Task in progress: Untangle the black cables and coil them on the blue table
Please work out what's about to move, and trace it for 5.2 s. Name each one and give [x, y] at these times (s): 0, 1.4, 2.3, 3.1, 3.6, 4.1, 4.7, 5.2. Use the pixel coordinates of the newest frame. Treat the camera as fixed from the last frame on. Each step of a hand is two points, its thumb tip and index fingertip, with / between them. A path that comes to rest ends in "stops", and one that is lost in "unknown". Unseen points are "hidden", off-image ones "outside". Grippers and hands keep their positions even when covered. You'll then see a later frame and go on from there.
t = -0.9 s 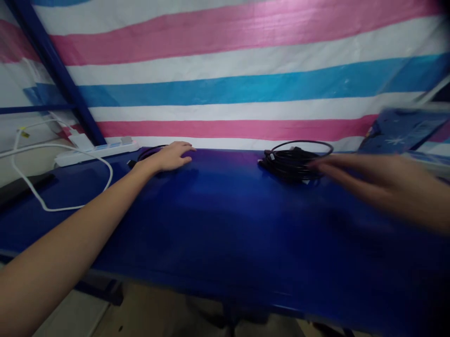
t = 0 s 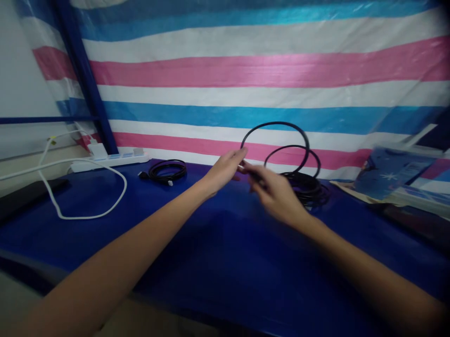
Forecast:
black cable: [283, 150] [258, 181] [258, 192] [246, 180] [245, 183] [225, 172] [251, 165] [255, 171]
left hand: [246, 148]/[248, 157] [264, 186]/[265, 171] [245, 182]/[255, 169] [243, 166]/[238, 165] [244, 164]/[240, 165] [223, 160]/[230, 162] [245, 174]/[247, 173] [248, 174]/[237, 175]
right hand: [248, 179]/[241, 170] [265, 183]/[253, 159] [259, 180]/[251, 175] [254, 173]/[271, 185] [249, 177]/[267, 188] [226, 210]/[217, 194] [252, 169]/[260, 168] [260, 170]/[270, 173]

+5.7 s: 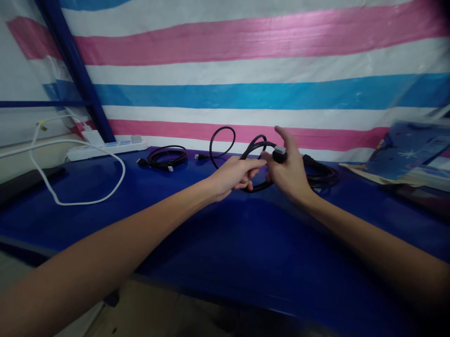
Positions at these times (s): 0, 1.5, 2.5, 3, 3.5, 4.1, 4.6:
black cable: [253, 159] [275, 151] [277, 158] [308, 127] [279, 159] [269, 175] [252, 178]
left hand: [270, 159]/[251, 175] [262, 147]/[253, 167] [270, 131]/[252, 150] [298, 160]/[291, 175] [270, 148]/[254, 158] [263, 167]/[251, 172] [251, 164]/[243, 169]
right hand: [263, 153]/[270, 128] [272, 150]/[278, 133] [267, 137]/[279, 144] [312, 112]/[319, 118] [268, 143]/[274, 150] [268, 162]/[264, 155] [257, 166]/[260, 167]

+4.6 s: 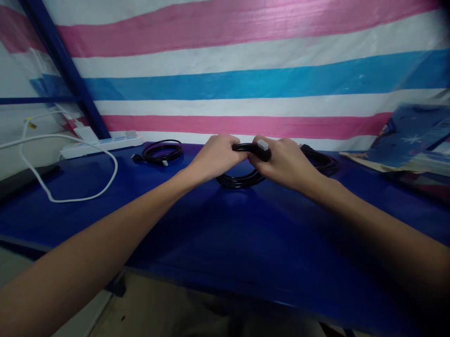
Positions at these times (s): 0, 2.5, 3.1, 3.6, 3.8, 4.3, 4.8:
black cable: [241, 167] [163, 151] [165, 152] [161, 148] stops
black cable: [321, 159] [321, 159] [321, 159] [300, 162] [306, 161] [293, 161] [263, 143]
left hand: [244, 154]/[236, 160] [177, 143]/[172, 147] [183, 138]/[174, 138] [187, 118]/[185, 122] [225, 145]/[225, 147] [251, 160]/[258, 155] [233, 132]/[234, 141]
right hand: [251, 157]/[255, 158] [253, 167]/[243, 157] [253, 167]/[246, 163] [286, 166]/[297, 169] [286, 161]/[291, 162] [287, 152]/[290, 155] [266, 145]/[268, 145]

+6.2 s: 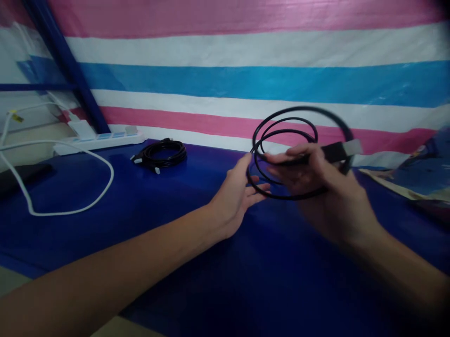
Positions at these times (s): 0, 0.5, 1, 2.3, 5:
black cable: [295, 153] [327, 142] [336, 165] [306, 190] [355, 210]
left hand: [251, 152]/[254, 166] [279, 167]/[271, 176] [333, 183]/[310, 185] [284, 179]/[292, 168] [401, 190]/[350, 229]
right hand: [304, 147]/[290, 151] [276, 180]/[275, 175] [299, 184]/[289, 186] [286, 175]/[286, 178] [309, 162]/[328, 169]

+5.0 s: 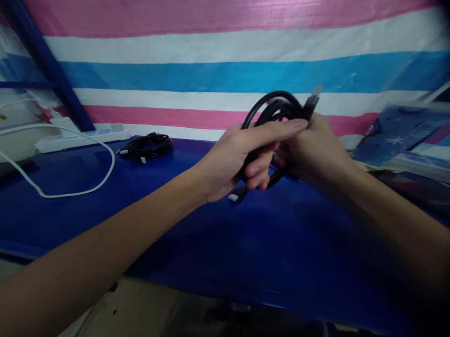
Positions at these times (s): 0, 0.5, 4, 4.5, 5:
black cable: [150, 143] [150, 143] [150, 143] [189, 149] [198, 146]
black cable: [271, 140] [250, 144] [146, 135] [190, 142] [199, 140]
black cable: [147, 152] [147, 152] [147, 152] [188, 156] [195, 152]
left hand: [303, 127]/[272, 158] [255, 126]/[230, 137] [147, 135]/[137, 133] [179, 146]/[178, 148] [190, 144]/[186, 141]
right hand: [266, 132]/[278, 134] [257, 128]/[256, 132] [152, 127]/[159, 126] [199, 146]/[204, 147] [226, 131]/[232, 135]

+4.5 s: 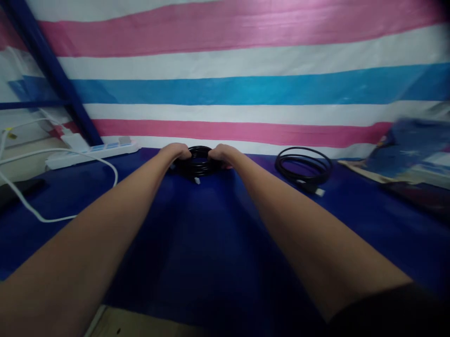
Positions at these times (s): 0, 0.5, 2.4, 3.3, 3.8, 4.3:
black cable: [198, 163] [207, 159] [201, 158] stops
black cable: [199, 155] [208, 152] [203, 150] stops
black cable: [303, 168] [303, 168] [307, 163] [285, 162] [273, 157] [280, 161]
left hand: [188, 160]/[186, 161] [199, 157]/[194, 154] [206, 144]/[206, 137] [272, 190]/[286, 167] [269, 181]/[267, 192] [261, 165]/[266, 181]
right hand: [209, 159]/[213, 160] [237, 146]/[241, 148] [296, 173]/[292, 173] [274, 178]/[272, 183] [294, 157]/[290, 156] [266, 182]/[254, 174]

